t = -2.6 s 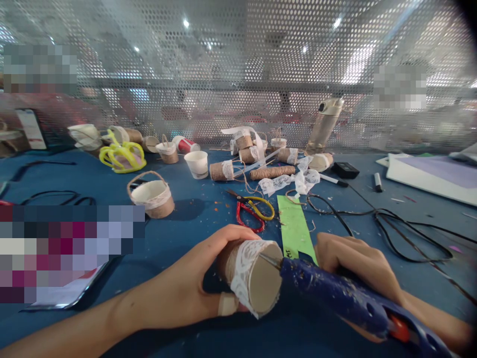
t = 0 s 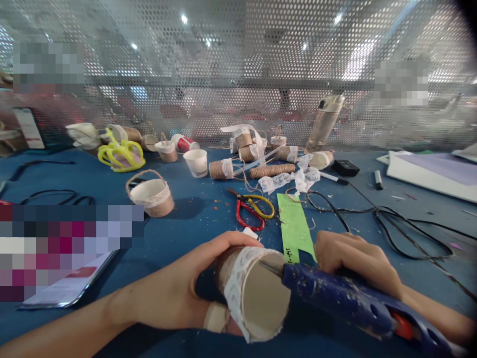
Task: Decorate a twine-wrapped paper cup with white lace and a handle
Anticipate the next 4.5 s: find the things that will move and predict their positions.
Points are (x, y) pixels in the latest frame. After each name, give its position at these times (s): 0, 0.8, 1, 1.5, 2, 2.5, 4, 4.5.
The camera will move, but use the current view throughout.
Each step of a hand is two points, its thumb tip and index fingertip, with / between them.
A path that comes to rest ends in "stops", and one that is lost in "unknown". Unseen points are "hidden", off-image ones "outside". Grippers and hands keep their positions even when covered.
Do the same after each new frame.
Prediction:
twine-wrapped paper cup with white lace: (254, 290) (253, 290) (253, 290) (252, 285) (252, 286) (253, 286) (249, 274) (249, 275)
blue hot glue gun: (352, 302) (357, 310) (357, 311) (357, 310) (357, 310) (358, 310) (349, 296) (349, 294)
left hand: (245, 350)/(262, 254) (248, 351)/(263, 254) (252, 341)/(264, 256) (243, 330)/(263, 251) (244, 329)/(263, 250) (245, 329)/(263, 250) (244, 313)/(260, 244) (245, 316)/(260, 246)
right hand: (318, 277)/(341, 288) (321, 277)/(344, 293) (316, 275)/(344, 292) (316, 274)/(345, 290) (317, 274)/(350, 292) (317, 271)/(348, 290) (322, 275)/(341, 286) (317, 271)/(340, 283)

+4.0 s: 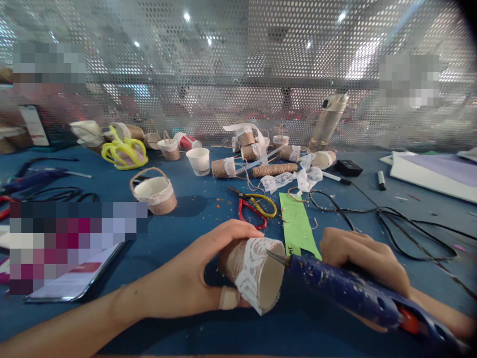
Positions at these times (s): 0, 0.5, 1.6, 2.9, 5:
blue hot glue gun: (354, 294) (353, 293) (366, 302) (360, 290) (364, 293)
right hand: (327, 273)/(345, 285) (322, 269)/(345, 282) (326, 268)/(360, 285) (333, 267)/(354, 278) (333, 266)/(356, 283)

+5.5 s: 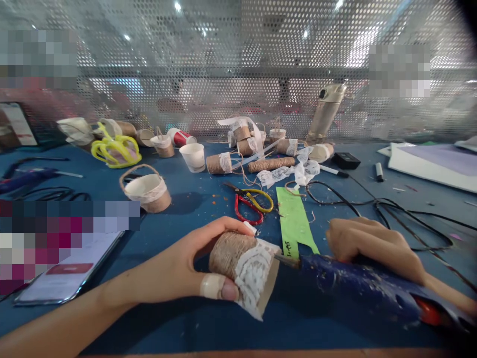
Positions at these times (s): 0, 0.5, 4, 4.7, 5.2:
twine-wrapped paper cup with white lace: (244, 268) (244, 269) (248, 300) (247, 293) (246, 291)
blue hot glue gun: (367, 290) (368, 293) hidden (370, 285) (377, 301)
left hand: (239, 301)/(251, 238) (239, 302)/(250, 238) (230, 356)/(259, 269) (230, 341)/(257, 263) (243, 308)/(254, 263)

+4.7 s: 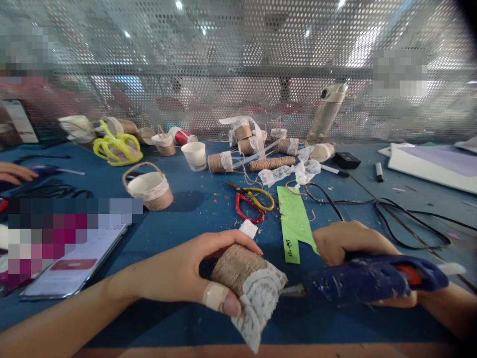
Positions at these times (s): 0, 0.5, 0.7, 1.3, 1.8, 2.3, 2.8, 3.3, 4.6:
twine-wrapped paper cup with white lace: (249, 288) (248, 286) (249, 284) (250, 283) (249, 278) (247, 279) (248, 278) (248, 277) (248, 272)
blue hot glue gun: (370, 280) (376, 295) (372, 299) (366, 301) (363, 300) (358, 296) (359, 292) (359, 294) (358, 297)
left hand: (234, 334)/(259, 260) (247, 302)/(256, 260) (252, 288)/(255, 260) (254, 286)/(254, 261) (254, 280)/(254, 256) (253, 285)/(253, 258) (253, 283)/(254, 257) (252, 284)/(254, 257) (250, 278)/(254, 251)
right hand: (374, 312)/(359, 278) (365, 294)/(366, 280) (345, 289)/(362, 285) (331, 280)/(360, 281) (324, 272)/(357, 280) (336, 288)/(349, 283) (344, 293)/(350, 285) (336, 287)/(349, 283) (327, 278)/(346, 281)

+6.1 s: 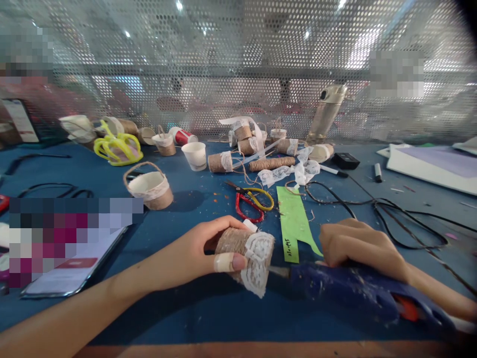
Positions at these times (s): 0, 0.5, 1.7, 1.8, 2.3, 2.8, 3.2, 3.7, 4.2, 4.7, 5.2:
twine-wrapped paper cup with white lace: (246, 259) (245, 252) (244, 248) (244, 247) (246, 246) (247, 246) (246, 247) (247, 249) (247, 250) (247, 249) (245, 239)
blue hot glue gun: (359, 290) (348, 277) (346, 269) (350, 272) (353, 273) (356, 282) (353, 273) (357, 284) (353, 281) (358, 275) (341, 251)
left hand: (249, 263)/(253, 240) (250, 257)/(252, 236) (251, 259)/(249, 231) (251, 259)/(249, 229) (251, 265)/(248, 227) (251, 267)/(249, 226) (248, 268)/(248, 226) (251, 269)/(248, 226) (253, 269)/(250, 227) (250, 266)/(250, 229) (249, 246)/(241, 225)
right hand: (318, 264)/(346, 273) (321, 258)/(341, 269) (320, 249)/(342, 260) (320, 245)/(344, 260) (321, 247)/(348, 260) (325, 258)/(353, 266) (321, 248)/(349, 261) (327, 252)/(353, 269) (323, 252)/(346, 265) (325, 252)/(348, 265) (324, 244)/(337, 247)

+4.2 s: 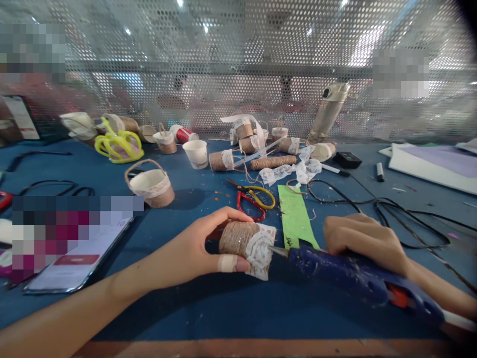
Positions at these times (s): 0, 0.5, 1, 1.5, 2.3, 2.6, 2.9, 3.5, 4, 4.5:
twine-wrapped paper cup with white lace: (248, 249) (248, 247) (247, 237) (240, 226) (256, 252) (259, 260) (258, 264) (248, 263) stops
blue hot glue gun: (356, 279) (361, 273) (343, 250) (330, 239) (305, 228) (301, 227) (303, 227) (303, 227) (303, 227) hidden
short twine handle piece: (294, 190) (294, 190) (294, 190) (294, 190) (294, 190) (294, 190) (292, 186) (286, 170) (248, 201) (225, 231)
left hand: (254, 267)/(251, 226) (252, 264)/(252, 227) (251, 244)/(242, 223) (229, 207)/(245, 213) (250, 279)/(255, 228) (249, 298)/(258, 237) (246, 305)/(259, 233) (232, 310)/(258, 227) (227, 217)/(240, 207) (228, 223)/(239, 232)
right hand: (325, 250)/(348, 264) (326, 250)/(350, 264) (326, 243)/(338, 246) (319, 238)/(322, 236) (321, 242)/(307, 227) (319, 229)/(304, 212) (298, 193)/(294, 199) (297, 176)/(295, 175) (280, 225)/(283, 226) (272, 232)/(271, 227)

